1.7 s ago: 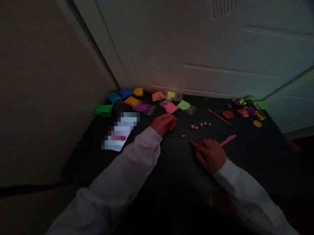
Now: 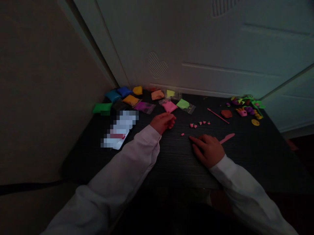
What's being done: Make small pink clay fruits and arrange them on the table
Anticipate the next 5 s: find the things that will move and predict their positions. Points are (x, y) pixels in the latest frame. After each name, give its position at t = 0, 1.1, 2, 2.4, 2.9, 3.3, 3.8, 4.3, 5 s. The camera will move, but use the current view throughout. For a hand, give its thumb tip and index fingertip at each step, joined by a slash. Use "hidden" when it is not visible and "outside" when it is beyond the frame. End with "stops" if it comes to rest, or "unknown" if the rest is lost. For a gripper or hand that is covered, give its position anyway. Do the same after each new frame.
small green clay piece: hidden (193, 139) (186, 127) (183, 121) (182, 121) (182, 121) (182, 125) stops
left hand: (174, 115)/(175, 119) (175, 116)/(175, 119) (182, 124)/(182, 124) (182, 125)/(183, 124) (183, 126)/(183, 124) (182, 125)/(183, 124) (182, 127)/(182, 127) (182, 127)/(181, 128) (182, 125)/(180, 124)
right hand: (195, 146)/(190, 138) (200, 145)/(194, 135) (193, 130)/(191, 129) (184, 122)/(184, 120) (184, 122)/(183, 120) (184, 123)/(183, 121) (184, 127)/(181, 121) (184, 127)/(181, 124) (184, 126)/(183, 123)

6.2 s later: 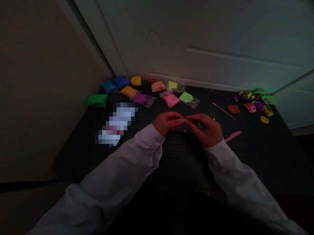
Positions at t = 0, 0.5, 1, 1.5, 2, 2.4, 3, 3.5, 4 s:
small green clay piece: (185, 120) (185, 119) (185, 117) (184, 116) (184, 117) (185, 119) (181, 114) (183, 117) (185, 119)
small pink clay fruit: (185, 131) (185, 131) (185, 131) (185, 131) (185, 131) (185, 131) (184, 131) (193, 123) (195, 119)
right hand: (188, 123)/(186, 119) (189, 122)/(187, 119) (189, 122)/(188, 118) (187, 120)/(187, 117) (187, 120)/(187, 119) (187, 122)/(188, 120) (186, 134)/(182, 129) (193, 127)/(191, 122) (194, 124)/(194, 118)

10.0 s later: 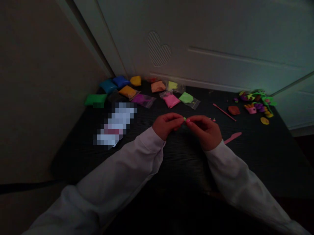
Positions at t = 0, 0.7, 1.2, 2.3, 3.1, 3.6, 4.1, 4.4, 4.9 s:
left hand: (184, 120)/(184, 120) (186, 125)/(184, 120) (187, 125)/(184, 120) (186, 125)/(184, 120) (185, 124)/(184, 119) (187, 123)/(185, 122) (186, 122)/(185, 120) (188, 125)/(184, 118) (187, 126)/(182, 113)

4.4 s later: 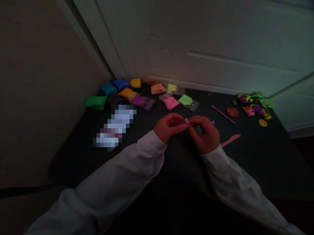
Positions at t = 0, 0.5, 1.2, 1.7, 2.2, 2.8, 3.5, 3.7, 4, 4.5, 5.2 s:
small green clay piece: (186, 120) (183, 122) (183, 121) (183, 121) (184, 121) (183, 122) (186, 121) (188, 118) (184, 123) (184, 124) (185, 128)
left hand: (187, 128)/(183, 120) (187, 128)/(182, 115) (185, 126)/(183, 113) (185, 126)/(182, 112) (185, 127)/(184, 114) (185, 128)/(184, 114) (185, 129)/(184, 112) (186, 129)/(184, 111) (187, 129)/(186, 119) (187, 130)/(187, 124) (188, 135)/(188, 129)
right hand: (189, 128)/(188, 123) (187, 129)/(184, 125) (188, 128)/(185, 124) (189, 129)/(186, 125) (190, 130)/(187, 126) (188, 131)/(186, 125) (189, 126)/(191, 123) (192, 122)/(192, 121) (189, 124)/(185, 124) (189, 127)/(189, 125) (188, 134)/(187, 125)

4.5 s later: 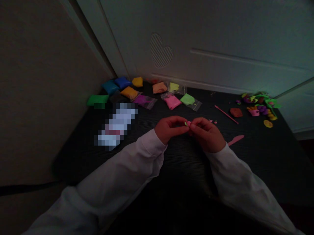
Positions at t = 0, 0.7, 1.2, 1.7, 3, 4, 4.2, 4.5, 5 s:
small green clay piece: (186, 123) (186, 128) (189, 132) (190, 130) (190, 124) (190, 121) (190, 120) stops
small pink clay fruit: (189, 123) (190, 129) (192, 132) (193, 131) (192, 126) (191, 123) (191, 123) stops
left hand: (188, 130)/(189, 123) (189, 135)/(189, 129) (190, 139)/(190, 134) (190, 136)/(190, 133) (187, 127)/(187, 123) (188, 126)/(187, 123) (187, 126)/(186, 122) (186, 126)/(187, 123) (184, 125)/(184, 123)
right hand: (190, 127)/(191, 125) (190, 134)/(189, 125) (191, 137)/(191, 131) (192, 136)/(191, 131) (190, 130)/(192, 126) (190, 126)/(192, 123) (189, 126)/(191, 123) (188, 125)/(190, 122) (187, 124)/(189, 123)

